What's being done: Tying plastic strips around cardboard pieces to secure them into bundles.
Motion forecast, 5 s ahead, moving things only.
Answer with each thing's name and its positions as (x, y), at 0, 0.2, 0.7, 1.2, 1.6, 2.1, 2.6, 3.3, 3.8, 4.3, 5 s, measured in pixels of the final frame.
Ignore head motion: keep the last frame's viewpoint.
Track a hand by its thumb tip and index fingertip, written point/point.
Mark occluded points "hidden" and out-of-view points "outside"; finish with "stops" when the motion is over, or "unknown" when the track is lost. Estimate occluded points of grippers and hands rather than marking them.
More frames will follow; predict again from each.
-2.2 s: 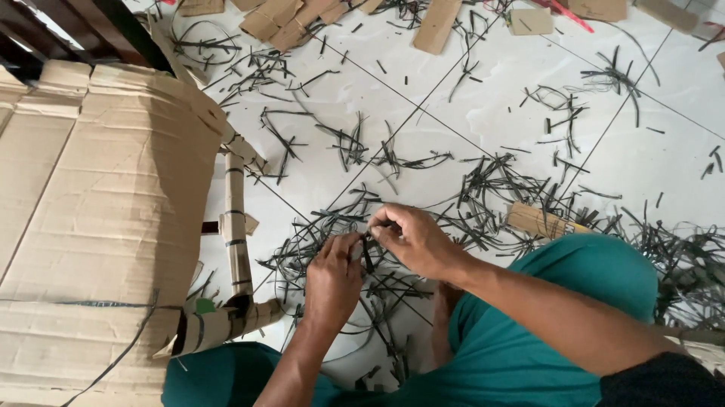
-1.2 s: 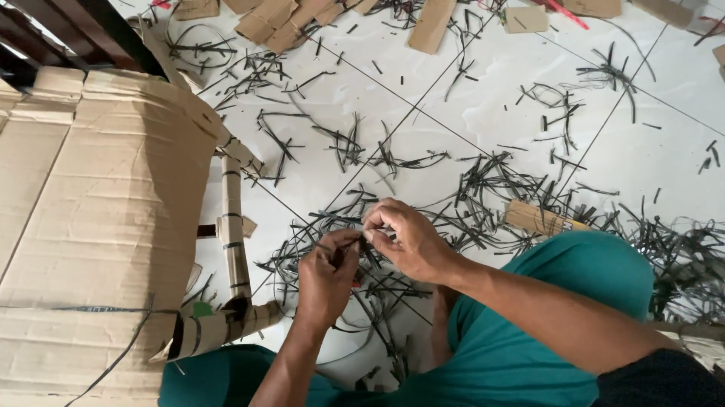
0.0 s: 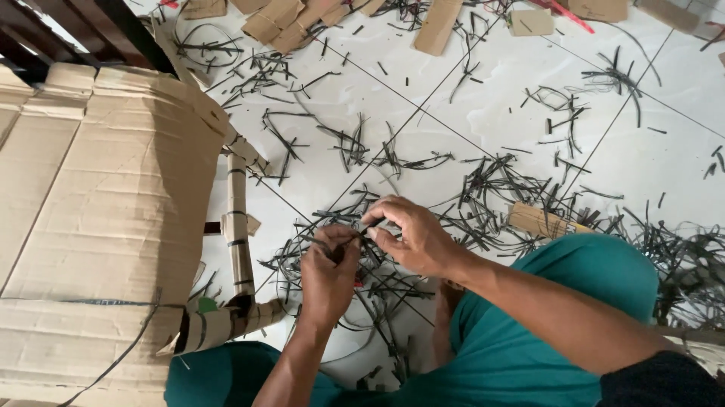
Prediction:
long black plastic strip: (360, 235) (361, 242) (369, 245) (364, 226) (361, 232) (360, 235) (361, 242) (363, 250) (361, 263) (363, 273) (360, 262)
left hand: (351, 241)/(351, 234) (351, 245)/(346, 234) (353, 242)/(351, 236) (353, 240)/(358, 239) (355, 238)/(354, 226) (358, 237)/(355, 226) (356, 236)/(364, 237) (353, 238)/(362, 240) (363, 250)/(369, 262) (362, 266)/(368, 272) (360, 258)/(365, 274)
right hand: (371, 230)/(367, 229) (367, 233)/(366, 231) (376, 230)/(371, 234) (374, 222)/(376, 216) (374, 227)/(374, 225) (369, 232)/(373, 234) (371, 229)/(374, 233) (369, 237)/(376, 232) (369, 256)/(371, 252) (378, 264)/(383, 260) (372, 255)/(366, 256)

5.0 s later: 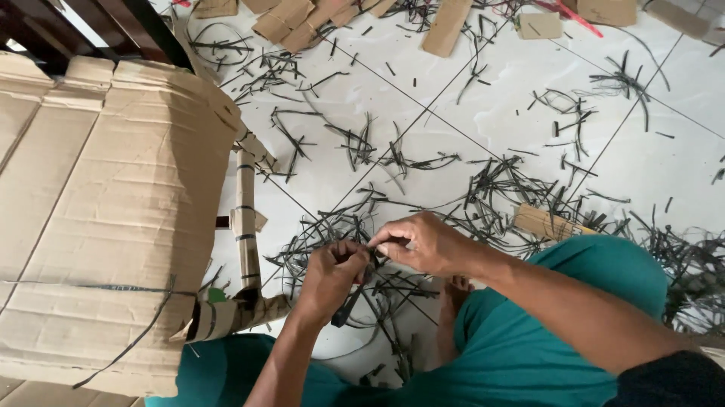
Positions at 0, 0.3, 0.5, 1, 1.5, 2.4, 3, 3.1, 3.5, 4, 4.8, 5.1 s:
long black plastic strip: (368, 256) (373, 257) (377, 257) (372, 250) (375, 256) (370, 255) (376, 250) (377, 250) (374, 242) (362, 226) (309, 213) (318, 212)
left hand: (368, 252)/(372, 268) (371, 255)/(377, 266) (369, 253)/(379, 260) (364, 246)/(374, 252) (366, 255)/(372, 259) (366, 250)/(371, 267) (368, 251)/(377, 258) (369, 252)/(376, 260) (368, 249)/(374, 257) (360, 233)/(362, 244) (311, 234)/(316, 239) (321, 232)/(326, 239)
right hand: (380, 249)/(374, 249) (380, 252)/(382, 249) (381, 252)/(387, 250) (377, 243)/(377, 242) (381, 248)/(380, 252) (381, 249)/(370, 246) (384, 240)/(379, 244) (385, 239)/(378, 245) (382, 227)/(380, 232) (385, 191)/(372, 203) (381, 115)/(385, 81) (311, 192)/(312, 199)

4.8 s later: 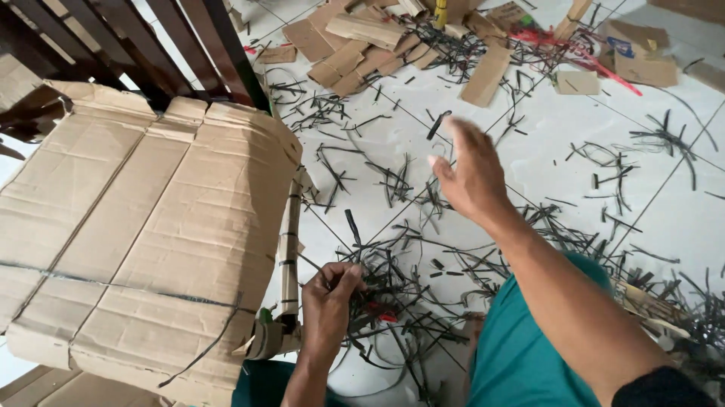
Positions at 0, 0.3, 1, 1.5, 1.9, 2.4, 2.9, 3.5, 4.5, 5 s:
long black plastic strip: (357, 249) (366, 249) (445, 186) (349, 215) (356, 259) (403, 210) (406, 206) (361, 259) (406, 242) (373, 256)
left hand: (358, 268)/(361, 274) (367, 267)/(371, 275) (365, 283)/(355, 294) (361, 257)/(371, 263) (342, 249)/(357, 252) (362, 262)/(367, 263) (385, 269)/(372, 247) (344, 250)/(356, 252) (412, 293)/(409, 278) (373, 260)/(379, 268)
right hand: (430, 163)/(437, 133) (362, 229)/(361, 236) (559, 83)/(539, 87) (453, 176)/(448, 171) (381, 268)/(377, 278) (406, 211)/(395, 222) (410, 208)/(397, 218) (402, 266)/(413, 276) (394, 215)/(390, 222) (387, 263)/(395, 280)

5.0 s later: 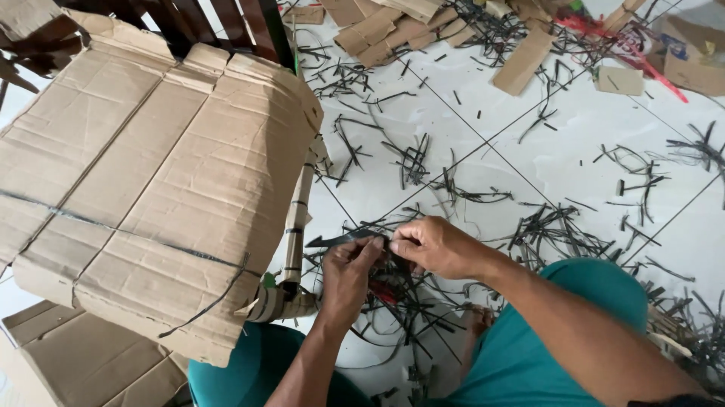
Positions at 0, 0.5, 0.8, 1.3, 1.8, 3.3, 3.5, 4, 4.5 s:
long black plastic strip: (383, 235) (383, 236) (386, 233) (406, 245) (391, 240) (381, 247) (391, 241) stops
left hand: (382, 238)/(386, 248) (382, 246)/(391, 251) (388, 252)/(395, 257) (400, 268)/(406, 271) (389, 251)/(394, 257) (385, 267)/(378, 220) (388, 265)/(381, 225) (384, 249)/(394, 258) (393, 250)/(397, 255)
right hand: (396, 243)/(402, 262) (391, 234)/(388, 240) (386, 237)/(383, 241) (403, 211)/(396, 224) (395, 235)/(387, 236) (391, 249)/(384, 251) (391, 243)/(387, 248) (396, 223)/(392, 233) (390, 231)/(390, 237)

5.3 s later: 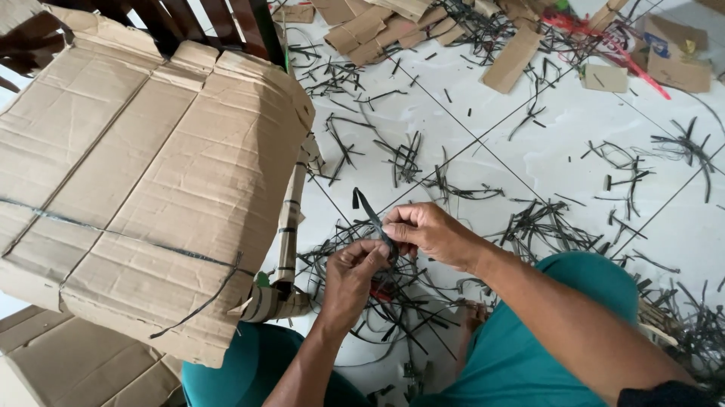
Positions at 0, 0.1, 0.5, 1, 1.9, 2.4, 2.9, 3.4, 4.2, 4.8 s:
left hand: (391, 243)/(394, 244) (389, 244)/(393, 246) (384, 247)/(392, 250) (382, 251)/(391, 256) (381, 241)/(395, 246) (374, 240)/(387, 243) (381, 249)/(387, 250) (380, 252)/(386, 252) (378, 246)/(382, 248) (376, 240)/(382, 245)
right hand: (384, 229)/(382, 238) (385, 231)/(382, 237) (394, 244)/(387, 239) (393, 249)/(390, 249) (395, 239)/(388, 239) (398, 243)/(383, 242) (400, 252)/(384, 249) (401, 248)/(387, 246) (395, 247)/(384, 231) (394, 249)/(385, 226)

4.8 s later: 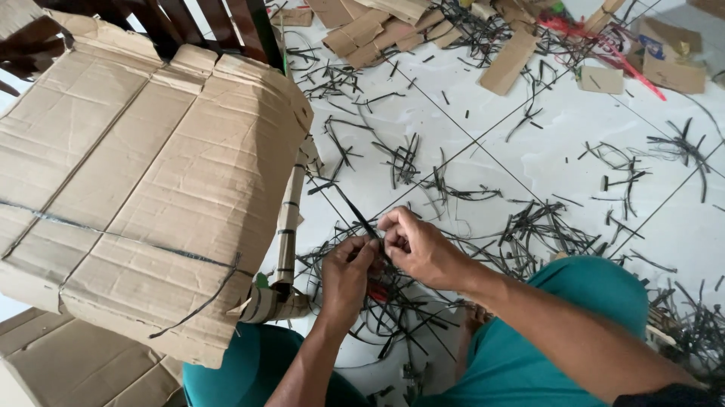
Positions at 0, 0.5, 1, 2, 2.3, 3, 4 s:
long black plastic strip: (375, 237) (379, 236) (383, 234) (381, 230) (380, 228) (378, 229) (319, 262)
left hand: (373, 241)/(380, 246) (373, 244)/(381, 246) (369, 245)/(377, 250) (377, 242)/(381, 240) (378, 244)/(383, 250) (368, 246)/(372, 246) outside
right hand: (391, 250)/(383, 227) (385, 239)/(381, 244) (387, 238)/(386, 229) (382, 236)/(388, 239) (386, 235)/(387, 238) (388, 242)/(390, 249) (548, 107)/(552, 99)

